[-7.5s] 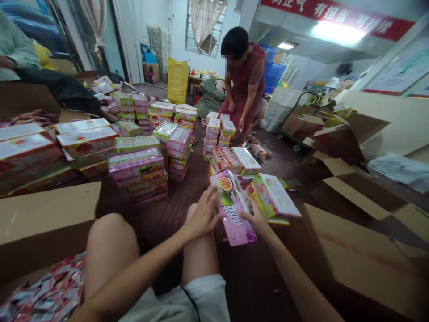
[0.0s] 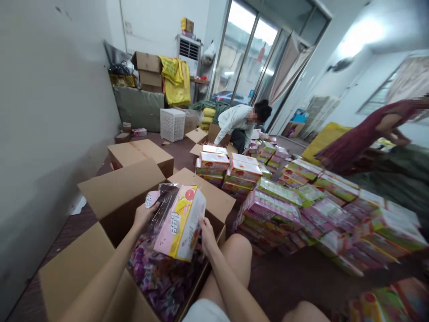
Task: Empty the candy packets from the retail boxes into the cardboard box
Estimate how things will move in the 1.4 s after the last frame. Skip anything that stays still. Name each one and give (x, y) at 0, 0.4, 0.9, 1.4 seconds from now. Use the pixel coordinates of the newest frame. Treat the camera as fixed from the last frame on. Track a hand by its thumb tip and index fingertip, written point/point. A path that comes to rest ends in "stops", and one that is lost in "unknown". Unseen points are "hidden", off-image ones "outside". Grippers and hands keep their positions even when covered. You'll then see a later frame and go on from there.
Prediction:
yellow and pink grapefruit candy box: (180, 222) (182, 222) (246, 252) outside
left hand: (160, 203)/(156, 202) (154, 203)/(152, 202) (198, 213)/(193, 213) (272, 250)/(263, 244)
right hand: (199, 216)/(197, 219) (201, 220)/(194, 214) (283, 280)/(266, 250) outside

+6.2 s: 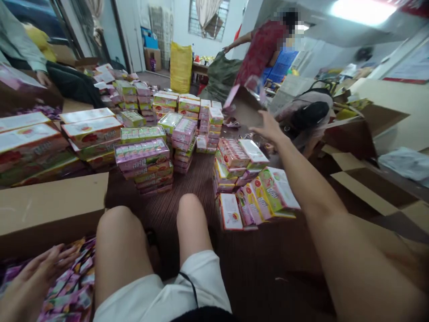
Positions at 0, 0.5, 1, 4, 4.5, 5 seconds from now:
green and pink candy box: (280, 190) (278, 188) (168, 231) outside outside (112, 230)
right hand: (256, 125)/(258, 119) (275, 187)/(289, 182) (186, 210)/(183, 185) outside unknown

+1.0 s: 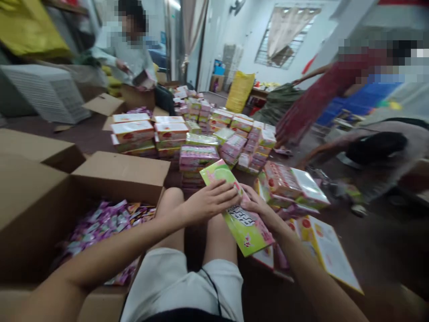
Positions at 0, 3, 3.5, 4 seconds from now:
green and pink candy box: (236, 207) (81, 195) (98, 181) (200, 192)
left hand: (221, 205)/(236, 200) (46, 205)/(51, 204) (56, 198)/(62, 199) (151, 186)/(156, 187)
right hand: (243, 202)/(239, 185) (94, 182)/(85, 191) unknown

